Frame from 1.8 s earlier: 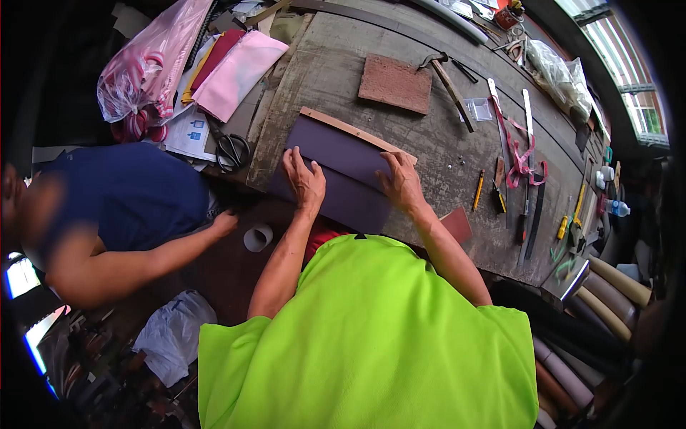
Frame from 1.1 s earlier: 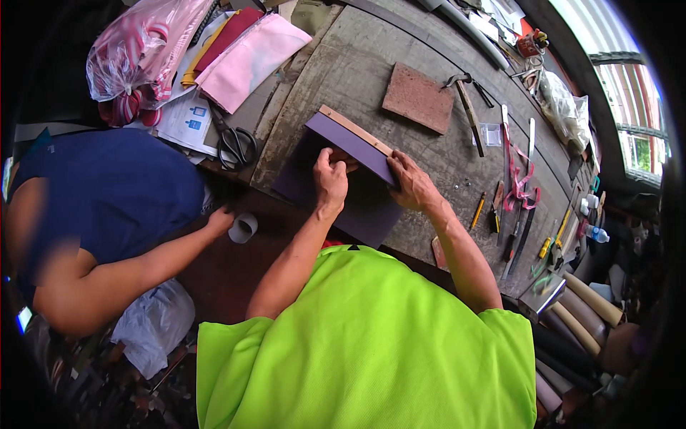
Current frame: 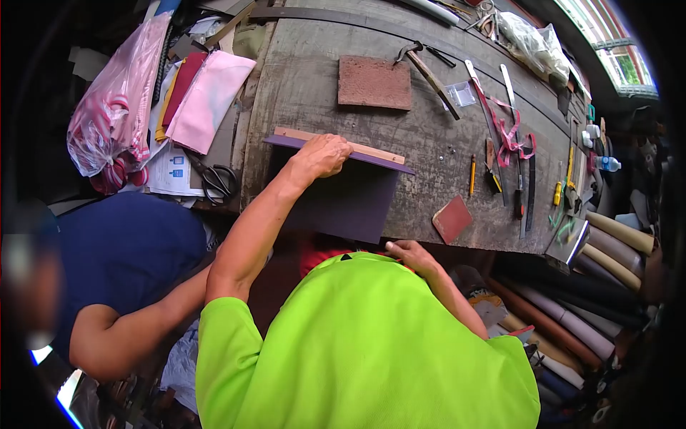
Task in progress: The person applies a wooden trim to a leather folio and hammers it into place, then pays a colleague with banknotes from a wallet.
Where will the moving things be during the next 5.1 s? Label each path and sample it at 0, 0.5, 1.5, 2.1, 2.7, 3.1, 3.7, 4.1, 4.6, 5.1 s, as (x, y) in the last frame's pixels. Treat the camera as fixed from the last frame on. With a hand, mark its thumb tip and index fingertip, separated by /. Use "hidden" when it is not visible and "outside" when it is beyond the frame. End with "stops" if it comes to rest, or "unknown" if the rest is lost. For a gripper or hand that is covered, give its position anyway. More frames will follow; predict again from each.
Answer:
purple leather folio with wooden trim: (339, 188) (339, 188) (337, 183) (335, 184) (342, 184) (356, 182) (345, 186) (339, 188) stops
small metal rivet: (441, 158) (441, 158) (441, 158) (441, 158) (441, 158) (441, 156) (353, 142) (349, 143) hidden hidden
left hand: (337, 154)/(346, 151) (288, 182)/(284, 177) (318, 186)/(280, 151) (274, 181)/(252, 163) (312, 151)/(313, 134) (362, 150)/(367, 133) (329, 177)/(311, 162) stops
right hand: (387, 246)/(389, 252) (398, 155)/(404, 146) (325, 205)/(325, 164) (330, 202)/(326, 167) (360, 238)/(360, 231) (442, 158)/(446, 154) (356, 143)/(355, 138) (347, 144)/(346, 136) (350, 150)/(342, 144) (353, 149)/(345, 146)

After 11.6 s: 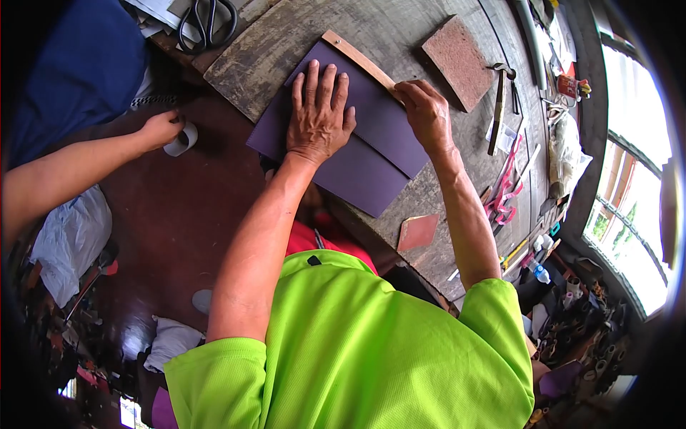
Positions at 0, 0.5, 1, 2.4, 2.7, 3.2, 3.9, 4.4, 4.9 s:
black wallet: hidden hidden hidden hidden hidden hidden hidden (283, 254) (380, 236)
right hand: (400, 93)/(397, 88) (399, 94)/(400, 93) (398, 109)/(407, 93) (297, 235)/(283, 222) (292, 245)/(274, 235) (290, 231)/(286, 222) (292, 219)/(293, 215) (320, 246)/(306, 217) (394, 235)/(402, 196)

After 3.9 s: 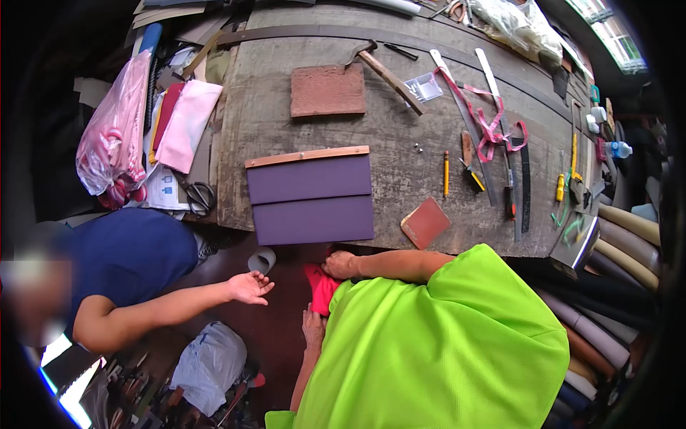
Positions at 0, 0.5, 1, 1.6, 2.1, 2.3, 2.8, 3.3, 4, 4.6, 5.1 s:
black wallet: hidden (280, 292) (307, 254) (281, 261) (260, 278) (257, 280) (258, 284) (262, 286) (245, 300) (237, 317) (237, 333)
banknote: hidden hidden hidden hidden hidden hidden hidden hidden (242, 298) (232, 301) (190, 301)
left hand: (322, 320)/(318, 306) (287, 307)/(276, 294) (288, 248)/(287, 234) (262, 269)/(255, 253) (258, 281)/(242, 270) (253, 282)/(239, 270) (251, 285)/(240, 271) (267, 285)/(241, 278) (246, 303)/(229, 300) (231, 314)/(222, 312) (233, 338)/(226, 338)
right hand: (329, 273)/(331, 269) (309, 279)/(304, 266) (307, 249)/(305, 223) (304, 237)/(307, 234) (284, 292)/(266, 288) (279, 301)/(257, 296) (272, 298)/(258, 296) (267, 290)/(270, 279) (249, 301)/(249, 294) (233, 296)/(232, 286) (183, 296)/(188, 286)

